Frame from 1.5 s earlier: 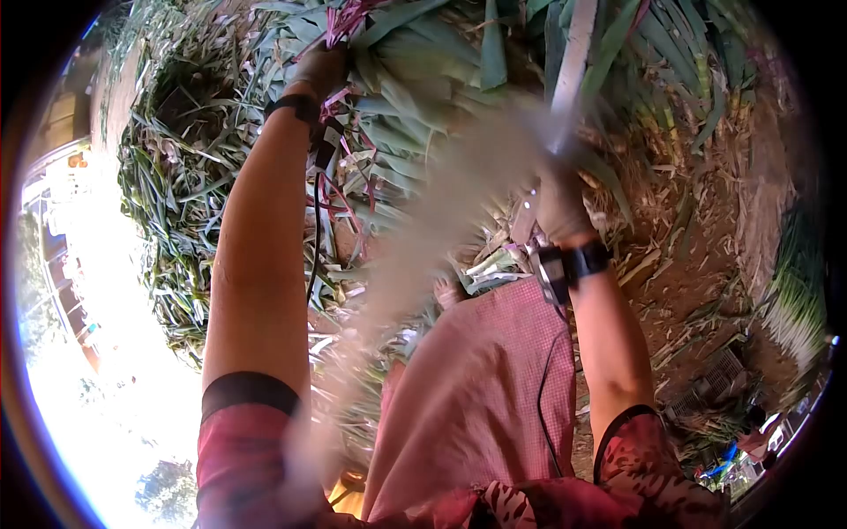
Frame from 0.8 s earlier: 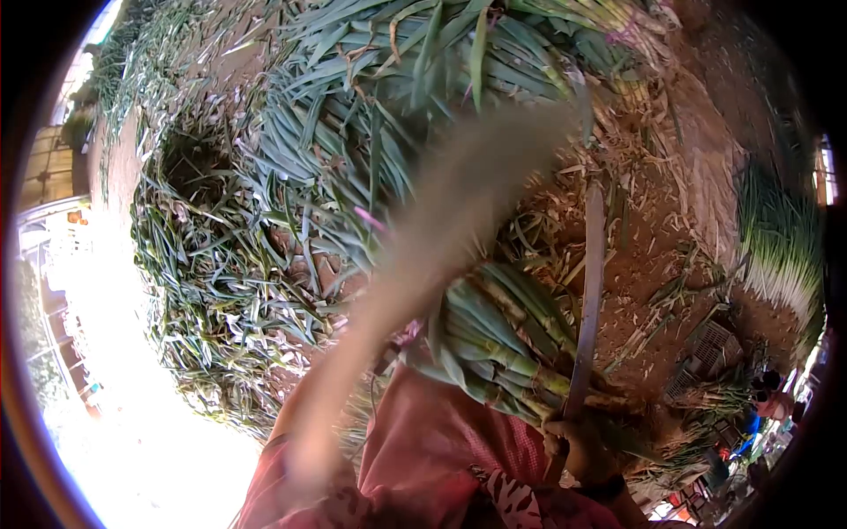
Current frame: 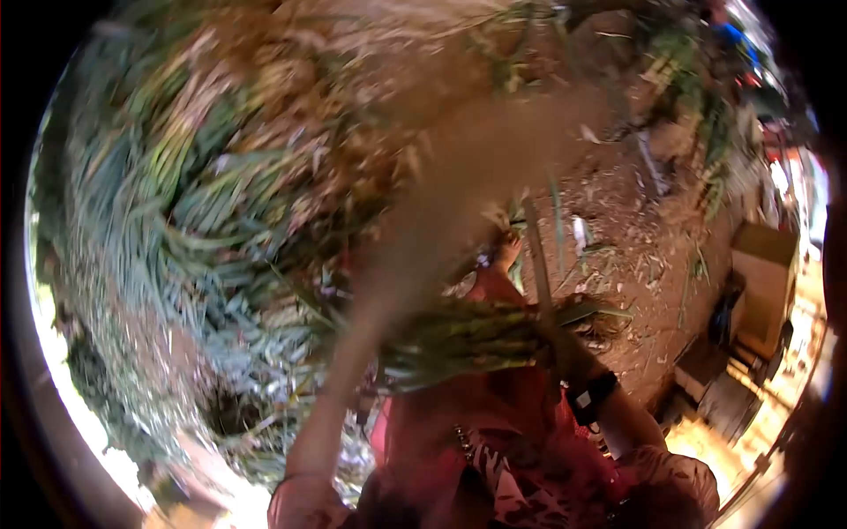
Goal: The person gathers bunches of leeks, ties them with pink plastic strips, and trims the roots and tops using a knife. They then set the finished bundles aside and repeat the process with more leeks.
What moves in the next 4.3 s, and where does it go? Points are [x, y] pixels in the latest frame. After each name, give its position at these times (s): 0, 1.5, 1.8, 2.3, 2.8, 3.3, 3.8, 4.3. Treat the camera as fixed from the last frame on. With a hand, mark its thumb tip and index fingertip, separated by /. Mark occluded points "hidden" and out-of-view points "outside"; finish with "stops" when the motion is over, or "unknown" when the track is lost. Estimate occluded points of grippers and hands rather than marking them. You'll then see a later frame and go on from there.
long knife: [540, 271] [754, 132] [763, 149] [780, 192] [737, 181] [760, 178] [747, 171] [730, 217]
bunch of pink plastic strips: hidden hidden hidden [780, 143] [741, 146] [745, 143] [736, 126] [734, 53]
bundle of leeks: [450, 344] [669, 71] [699, 89] [734, 140] [707, 155] [718, 154] [710, 149] [707, 159]
left hand: [366, 347]/[366, 335] [745, 54]/[740, 52] [763, 90]/[759, 87] [779, 142]/[776, 140] [741, 145]/[740, 142] [746, 143]/[742, 140] [739, 131]/[733, 129] [743, 51]/[741, 47]
right hand: [534, 325]/[530, 336] [750, 130]/[746, 130] [759, 142]/[757, 141] [771, 177]/[769, 174] [737, 177]/[733, 177] [764, 184]/[761, 185] [748, 172]/[744, 174] [743, 236]/[740, 238]

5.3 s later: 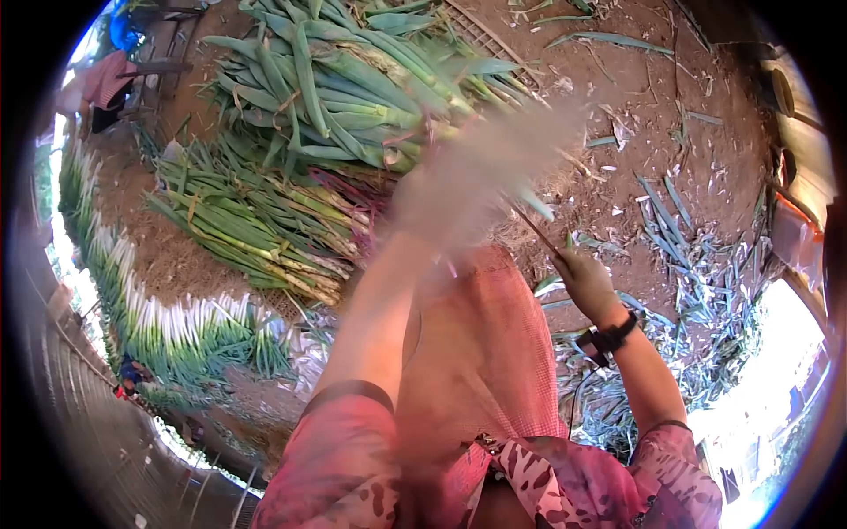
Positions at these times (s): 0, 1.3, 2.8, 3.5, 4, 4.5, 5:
long knife: [533, 229] [586, 371] [535, 495] [539, 476] [541, 464] [542, 461] [545, 477]
bunch of pink plastic strips: [384, 198] [354, 280] hidden [608, 475] [583, 479] [572, 465] [579, 479]
left hand: [449, 177]/[445, 166] [344, 273]/[349, 283] [632, 476]/[634, 470] [614, 477]/[613, 474] [582, 479]/[582, 478] [565, 472]/[566, 469] [575, 480]/[575, 477]
right hand: [558, 262]/[559, 257] [562, 416]/[558, 409] [541, 491]/[542, 489] [585, 464]/[584, 461] [550, 463]/[551, 458] [553, 460]/[552, 456] [548, 478]/[552, 474]

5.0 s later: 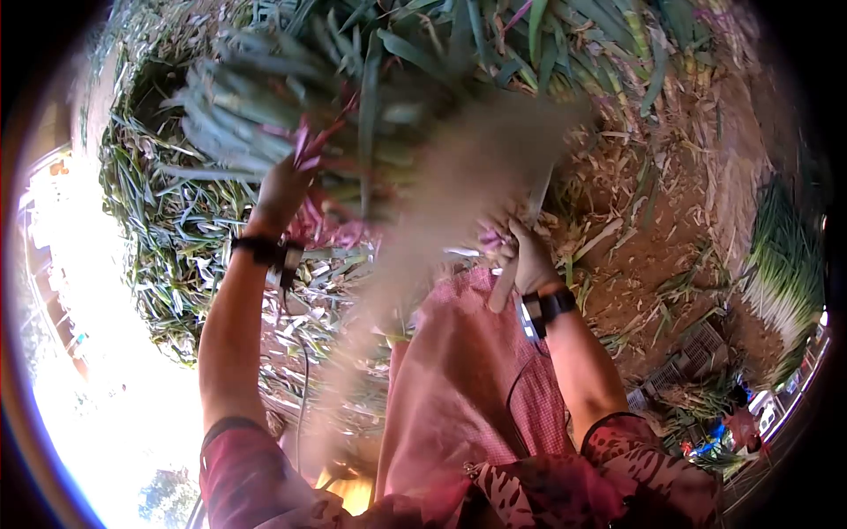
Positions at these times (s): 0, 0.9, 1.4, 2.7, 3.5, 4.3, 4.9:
long knife: [532, 214] [663, 398] [711, 433] [669, 496] [654, 478] [662, 472] [667, 469]
bunch of pink plastic strips: [307, 179] [419, 458] [680, 473] [734, 458] [685, 467] [688, 445] [718, 417]
bundle of leeks: [384, 145] [468, 350] [610, 398] [707, 422] [666, 448] [669, 430] [664, 432]
left hand: [316, 163]/[318, 157] [429, 463]/[425, 451] [677, 482]/[670, 473] [732, 461]/[732, 457] [684, 470]/[684, 467] [686, 446]/[686, 445] [723, 417]/[725, 415]
right hand: [515, 214]/[502, 225] [622, 450]/[611, 463] [681, 468]/[674, 473] [674, 497]/[673, 499] [660, 474]/[660, 471] [675, 456]/[675, 454] [667, 470]/[668, 467]

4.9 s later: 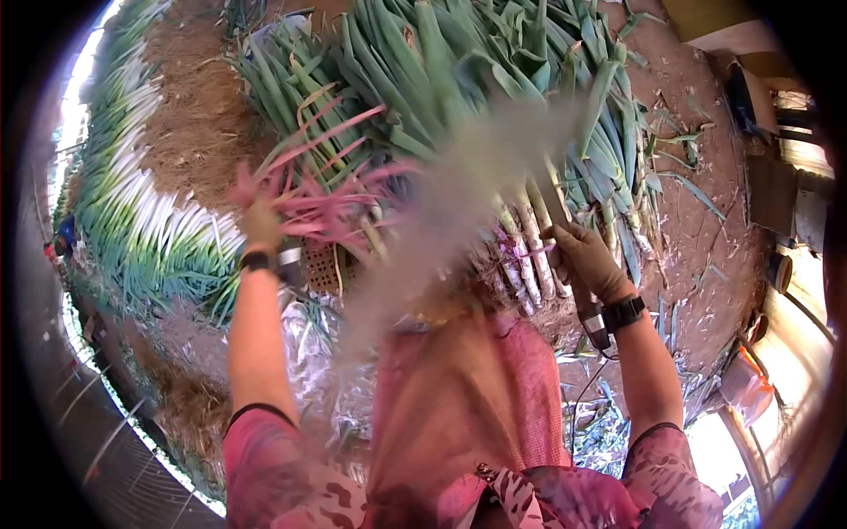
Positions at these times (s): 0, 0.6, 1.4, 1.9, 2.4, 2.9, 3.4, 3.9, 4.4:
long knife: [553, 205] [583, 343] [607, 339] [560, 329] [275, 452] [341, 498] outside outside outside
bunch of pink plastic strips: [298, 201] [401, 292] [450, 289] [360, 330] [370, 502] outside outside outside outside
left hand: [274, 209]/[266, 195] [435, 280]/[432, 267] [521, 262]/[516, 257] [361, 334]/[375, 332] [352, 493]/[354, 483] outside outside outside outside
right hand: [558, 228]/[547, 240] [601, 413]/[602, 413] [602, 405]/[597, 408] [541, 406]/[536, 394] [362, 493]/[362, 481] [389, 509]/[384, 503] outside outside outside

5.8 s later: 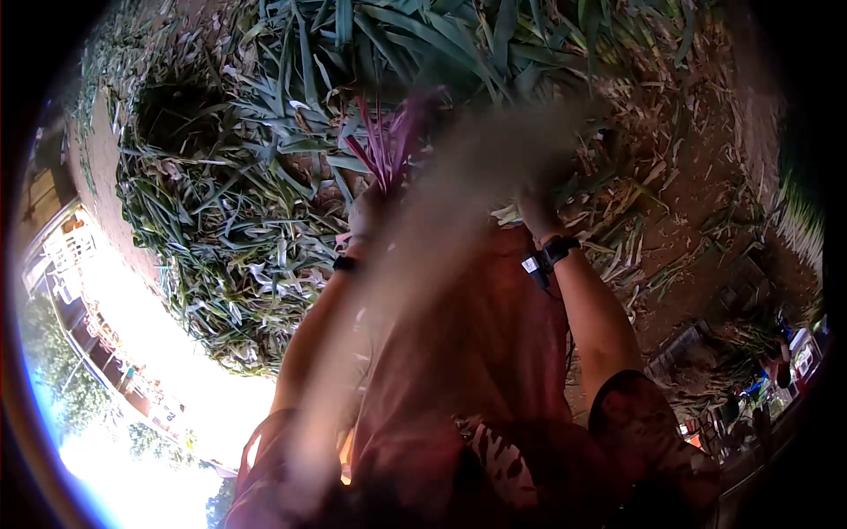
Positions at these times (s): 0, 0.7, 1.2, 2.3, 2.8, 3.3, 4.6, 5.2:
long knife: hidden [555, 158] [489, 235] [536, 193] [613, 333] [684, 402] [691, 459] [706, 450]
bunch of pink plastic strips: [384, 165] [353, 204] [388, 201] [331, 169] [401, 253] [710, 389] [751, 443] [734, 442]
bundle of leeks: [443, 165] [443, 165] [443, 165] [420, 195] [483, 301] [648, 378] [730, 406] [721, 412]
left hand: [401, 185]/[397, 184] [363, 223]/[356, 229] [420, 216]/[419, 211] [353, 202]/[350, 201] [407, 354]/[408, 347] [667, 430]/[665, 411] [747, 447]/[746, 443] [732, 445]/[732, 440]
right hand: [515, 175]/[516, 169] [511, 208]/[522, 198] [469, 247]/[465, 251] [512, 224]/[512, 236] [585, 355]/[578, 361] [656, 431]/[650, 427] [696, 458]/[697, 457] [711, 444]/[712, 443]

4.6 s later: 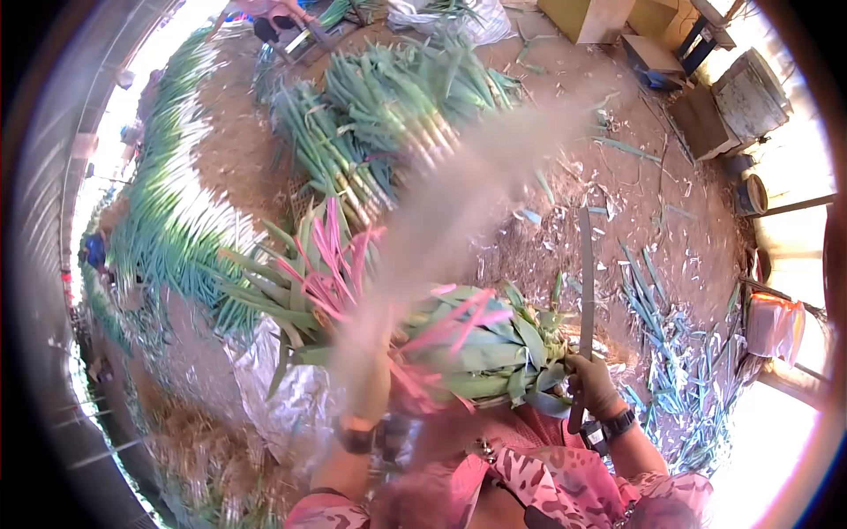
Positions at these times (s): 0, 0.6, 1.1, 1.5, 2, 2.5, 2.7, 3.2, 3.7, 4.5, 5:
long knife: [586, 304] [501, 77] [473, 85] [448, 62] [470, 78] [491, 95] [520, 128] [525, 138] [511, 128] hidden hidden
bunch of pink plastic strips: [360, 311] [387, 14] [398, 54] [394, 52] [395, 59] [289, 85] [204, 135] [434, 103] [450, 104] [353, 156] [358, 138]
bundle of leeks: [443, 337] [425, 98] [439, 111] [433, 110] [436, 117] stops
left hand: [384, 324]/[387, 310] [393, 11]/[393, 21] [402, 48]/[401, 55] [399, 44]/[398, 52] [403, 48]/[401, 55] [278, 84]/[278, 67] [196, 117]/[195, 122] [449, 119]/[449, 123] [466, 118]/[462, 124] [341, 149]/[348, 149] [380, 139]/[384, 143]
right hand: [572, 357]/[569, 369] [483, 91]/[480, 98] [472, 91]/[470, 100] [447, 65]/[449, 73] [434, 62]/[435, 71] [494, 114]/[493, 123] [528, 156]/[527, 166] [550, 154]/[555, 162] [518, 137]/[524, 144] [456, 158]/[454, 147] [421, 170]/[420, 169]

